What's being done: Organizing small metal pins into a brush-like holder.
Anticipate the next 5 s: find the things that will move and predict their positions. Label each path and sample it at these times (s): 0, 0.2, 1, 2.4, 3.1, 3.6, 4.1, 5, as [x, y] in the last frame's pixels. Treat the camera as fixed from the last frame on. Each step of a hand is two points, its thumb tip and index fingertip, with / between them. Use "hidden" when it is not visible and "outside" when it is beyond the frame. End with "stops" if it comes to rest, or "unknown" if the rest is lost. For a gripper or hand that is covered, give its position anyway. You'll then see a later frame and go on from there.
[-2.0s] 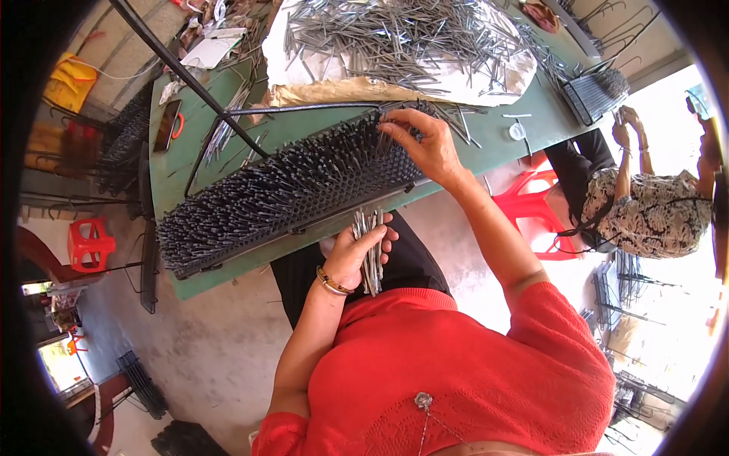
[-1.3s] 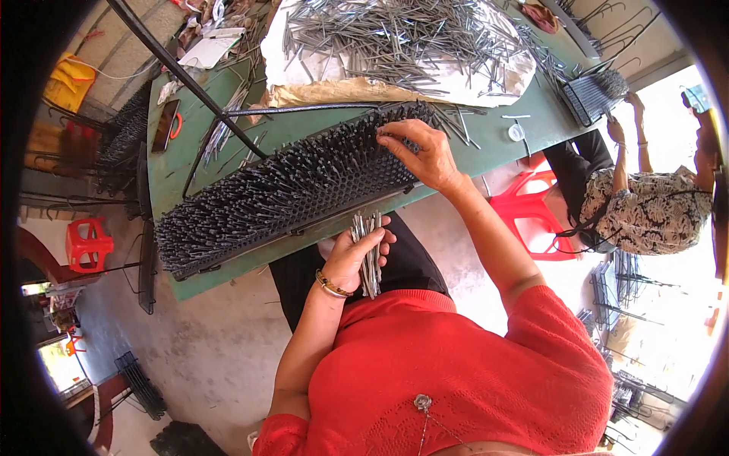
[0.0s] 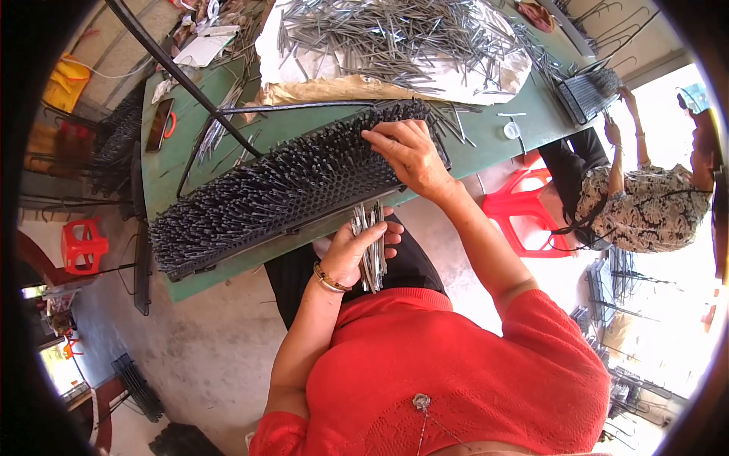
bundle of metal pins: [370, 247] [371, 246] [369, 238] [382, 248] [384, 249] [382, 241] [388, 248] [382, 243]
left hand: [381, 224]/[389, 213] [383, 227]/[389, 213] [385, 218]/[391, 205] [395, 225]/[402, 218] [397, 227]/[405, 220] [395, 219]/[404, 209] [401, 227]/[410, 215] [397, 223]/[404, 210]
right hand: [382, 148]/[371, 132] [389, 143]/[378, 127] [380, 191]/[383, 187] [402, 133]/[399, 121] [397, 147]/[388, 133] [410, 138]/[404, 124] [403, 144]/[404, 136] [404, 136]/[407, 128]

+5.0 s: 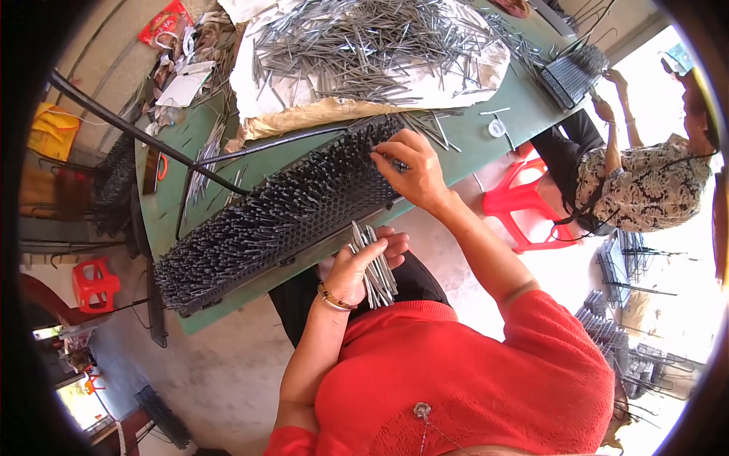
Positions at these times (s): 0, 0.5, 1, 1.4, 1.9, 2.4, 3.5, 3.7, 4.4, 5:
bundle of metal pins: [372, 264] [352, 226] [346, 221] [374, 242] [366, 237] [376, 241] [383, 244] [381, 241] stops
small pinch of metal pins: hidden hidden hidden [380, 215] [400, 182] [383, 144] hidden hidden hidden hidden
small pinch of metal pins: hidden hidden hidden hidden hidden hidden hidden hidden [403, 196] [399, 137]
left hand: [384, 243]/[391, 229] [363, 201]/[356, 177] [365, 214]/[369, 201] [396, 240]/[402, 225] [382, 227]/[391, 220] [394, 237]/[403, 231] [401, 240]/[409, 233] [400, 236]/[408, 228] [391, 225]/[401, 219] [397, 233]/[406, 226]
right hand: [380, 156]/[382, 147] [395, 196]/[369, 194] [383, 230]/[369, 228] [383, 208]/[381, 208] [404, 163]/[402, 154] [387, 141]/[386, 128] [382, 159]/[372, 147] [389, 157]/[385, 142] [406, 175]/[402, 177] [405, 130]/[407, 118]

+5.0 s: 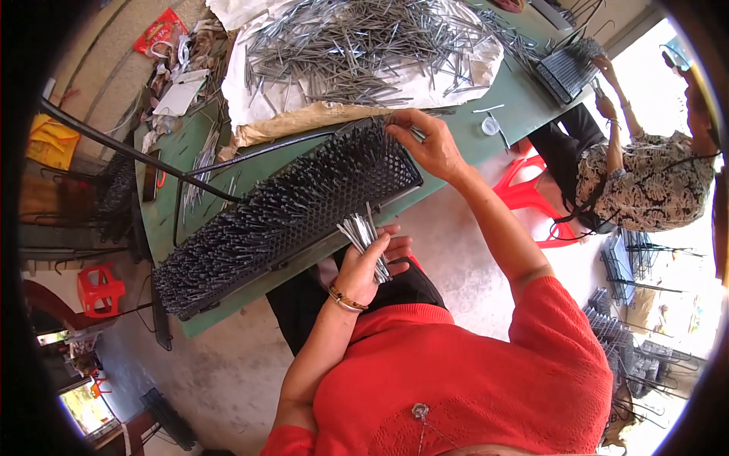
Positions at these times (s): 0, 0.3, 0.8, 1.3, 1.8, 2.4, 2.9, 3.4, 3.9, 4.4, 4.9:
right hand: [391, 133]/[393, 120] [393, 135]/[392, 124] [396, 139]/[398, 126] [389, 146]/[386, 132] [388, 149]/[382, 135] [383, 202]/[385, 205] [381, 141]/[384, 132] [376, 148]/[377, 137] [373, 158]/[368, 140] [371, 165]/[371, 156] [376, 153]/[375, 128]

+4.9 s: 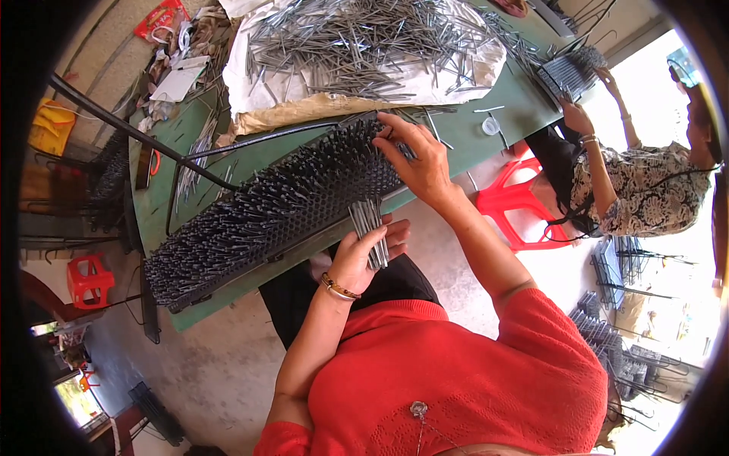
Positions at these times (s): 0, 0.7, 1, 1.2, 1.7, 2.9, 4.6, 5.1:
small pinch of metal pins: hidden hidden [381, 216] [394, 175] [385, 143] hidden hidden hidden
right hand: [381, 147]/[381, 121] [373, 158]/[369, 140] [377, 201]/[378, 194] [397, 155]/[398, 147] [390, 134]/[391, 121] [414, 159]/[409, 159] [409, 140]/[404, 127] [367, 214]/[366, 214]

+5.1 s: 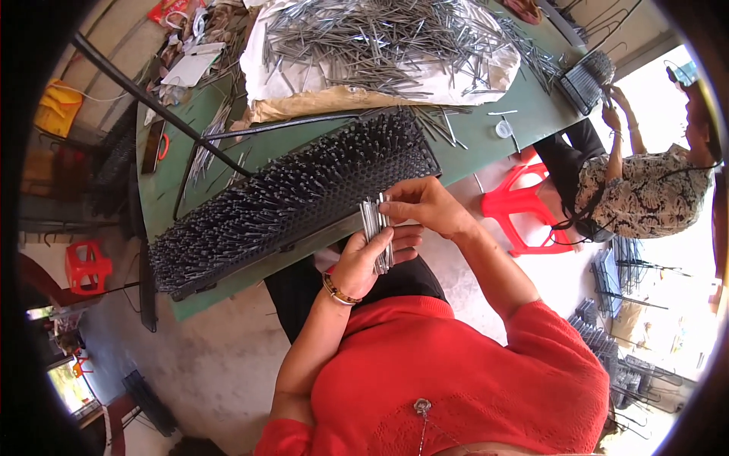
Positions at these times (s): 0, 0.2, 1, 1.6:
small pinch of metal pins: [385, 219] [385, 202] [356, 165] hidden
left hand: [389, 228]/[404, 217] [376, 228]/[393, 218] stops
right hand: [385, 207]/[383, 207] [385, 183]/[382, 177] [360, 157]/[358, 143] [348, 178]/[337, 168]

